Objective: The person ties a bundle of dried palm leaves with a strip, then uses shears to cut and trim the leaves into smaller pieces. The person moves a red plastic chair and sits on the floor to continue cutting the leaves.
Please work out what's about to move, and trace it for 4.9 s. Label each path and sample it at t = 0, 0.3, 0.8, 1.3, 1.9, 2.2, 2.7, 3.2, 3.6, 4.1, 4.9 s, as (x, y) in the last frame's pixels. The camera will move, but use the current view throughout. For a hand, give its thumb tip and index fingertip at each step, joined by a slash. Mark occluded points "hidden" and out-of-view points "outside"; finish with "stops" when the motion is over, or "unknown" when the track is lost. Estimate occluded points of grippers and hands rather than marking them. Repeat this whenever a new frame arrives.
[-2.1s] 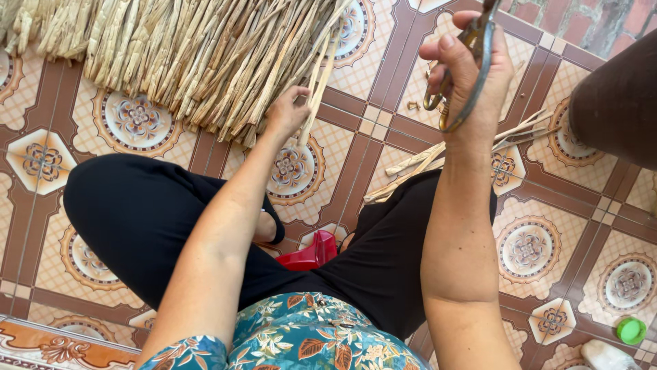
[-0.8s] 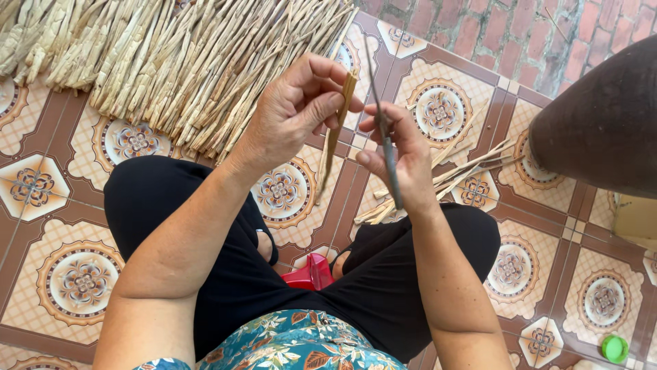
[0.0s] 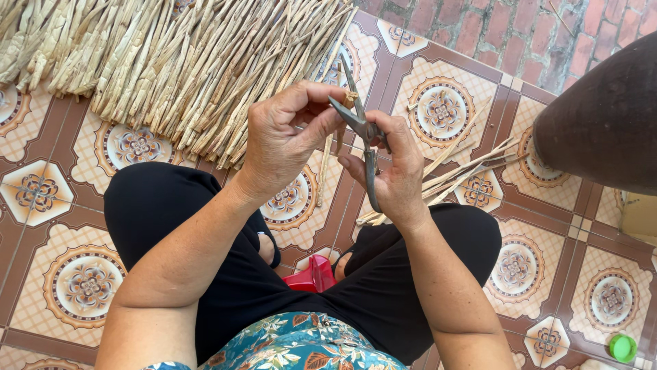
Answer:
large metal shears: (366, 129) (366, 128) (386, 135) (558, 123) (584, 130) (557, 116) (524, 109) (395, 132) (389, 133) (386, 134) (419, 136)
dried palm leaf strip: (343, 121) (347, 126) (344, 125) (422, 127) (455, 146) (455, 146) hidden hidden hidden hidden hidden
dried palm leaf strip: (326, 154) (326, 154) (326, 154) (326, 154) (326, 154) (361, 103) (444, 105) (365, 128) (373, 142) (367, 143) (359, 132)
left hand: (342, 114)/(343, 99) (343, 113)/(349, 103) (345, 106)/(348, 99) (399, 193)/(407, 192) (346, 197)/(351, 193) (319, 191)/(322, 187) (410, 118)/(416, 106) (361, 118)/(369, 102) (373, 136)/(373, 116) (372, 138)/(372, 120) (367, 127)/(368, 114)
right hand: (337, 155)/(365, 116) (335, 156)/(365, 118) (354, 143)/(372, 118) (549, 112)/(540, 113) (570, 132)/(558, 122) (542, 119)/(529, 115) (506, 110)/(495, 104) (358, 163)/(396, 114) (354, 166)/(394, 118) (345, 174)/(387, 127) (383, 145)/(411, 118)

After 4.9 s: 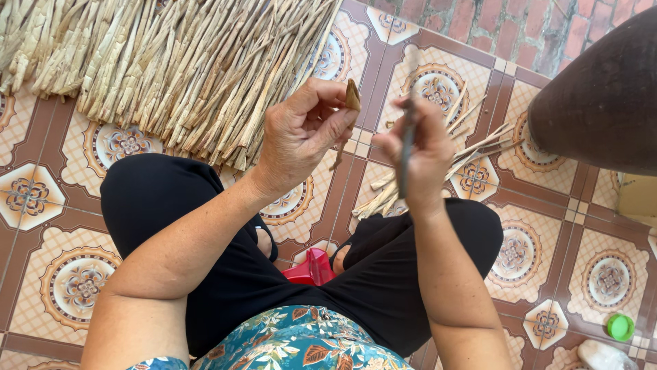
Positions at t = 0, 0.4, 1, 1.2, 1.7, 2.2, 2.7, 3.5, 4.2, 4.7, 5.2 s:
large metal shears: (409, 123) (561, 104) (525, 93) (499, 83) (496, 76) (451, 99) (385, 123) (361, 130) (354, 131) (351, 127) (493, 95)
dried palm leaf strip: (347, 121) (428, 106) hidden hidden hidden hidden hidden hidden hidden hidden hidden
dried palm leaf strip: hidden hidden (299, 88) (299, 88) (314, 75) (357, 73) (345, 144) (332, 143) (335, 155) (328, 157) (368, 133)
left hand: (355, 116)/(355, 103) (413, 183)/(418, 179) (287, 140)/(287, 136) (278, 150)/(268, 141) (288, 118)/(280, 114) (338, 55)/(336, 28) (332, 121)/(341, 106) (328, 117)/(325, 102) (332, 129)/(329, 113) (328, 125)/(328, 109) (372, 134)/(375, 128)
right hand: (373, 134)/(400, 106) (551, 115)/(539, 98) (517, 106)/(504, 95) (488, 93)/(477, 88) (485, 82)/(474, 75) (425, 112)/(434, 88) (348, 146)/(364, 112) (330, 166)/(357, 114) (322, 166)/(354, 124) (323, 166)/(354, 125) (464, 103)/(473, 89)

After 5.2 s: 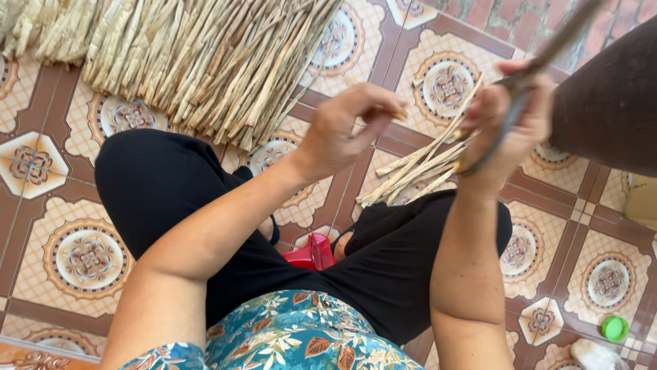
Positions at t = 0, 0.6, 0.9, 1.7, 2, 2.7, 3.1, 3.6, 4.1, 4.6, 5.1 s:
large metal shears: (521, 82) (587, 98) (530, 79) (496, 73) (456, 80) (385, 114) (366, 106) (365, 107) (360, 108) (361, 107) (630, 105)
dried palm leaf strip: (390, 113) (446, 129) (447, 107) hidden hidden hidden hidden hidden hidden hidden hidden
dried palm leaf strip: hidden hidden (299, 76) (339, 58) (381, 39) (333, 119) (336, 133) (347, 129) (350, 138) (345, 135) (443, 93)
left hand: (389, 118)/(393, 112) (386, 200)/(393, 197) (288, 124)/(288, 123) (335, 96)/(327, 89) (344, 91)/(371, 65) (332, 79)/(337, 74) (346, 101)/(345, 77) (342, 104)/(339, 95) (343, 104)/(336, 102) (337, 95)/(335, 93) (419, 177)/(421, 170)
right hand: (490, 89)/(500, 76) (563, 104)/(560, 92) (509, 90)/(508, 83) (472, 79)/(474, 70) (430, 88)/(436, 75) (349, 145)/(374, 93) (332, 142)/(370, 94) (329, 144)/(368, 92) (328, 143)/(367, 98) (332, 140)/(364, 104) (605, 106)/(597, 93)

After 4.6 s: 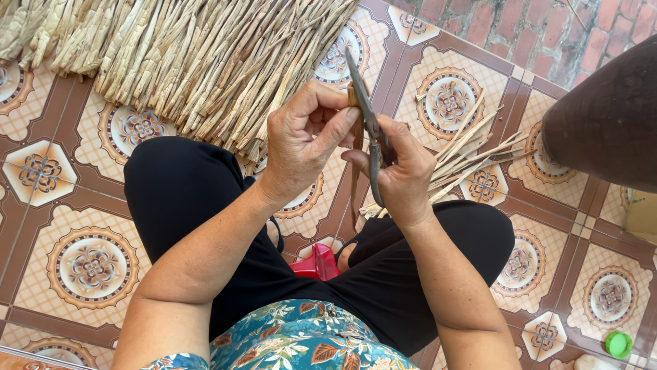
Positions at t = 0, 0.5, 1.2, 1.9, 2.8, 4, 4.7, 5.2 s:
large metal shears: (372, 123) (627, 127) (556, 98) (520, 84) (426, 107) (382, 114) (381, 111) (436, 107)
dried palm leaf strip: (356, 149) (449, 110) hidden hidden hidden hidden hidden hidden
thin dried palm leaf strip: (312, 102) (312, 102) (306, 122) (357, 116) (373, 107) (375, 79) (387, 77) (384, 98)
left hand: (351, 112)/(350, 111) (426, 190)/(428, 183) (285, 153)/(281, 146) (356, 103)/(361, 99) (364, 94)/(377, 68) (363, 100)/(363, 78) (373, 108)/(370, 89) (375, 108)/(377, 92)
right hand: (343, 154)/(375, 121) (603, 126)/(595, 114) (538, 108)/(531, 101) (502, 87)/(495, 83) (393, 118)/(413, 88) (345, 144)/(388, 100) (347, 138)/(390, 103) (397, 115)/(432, 89)

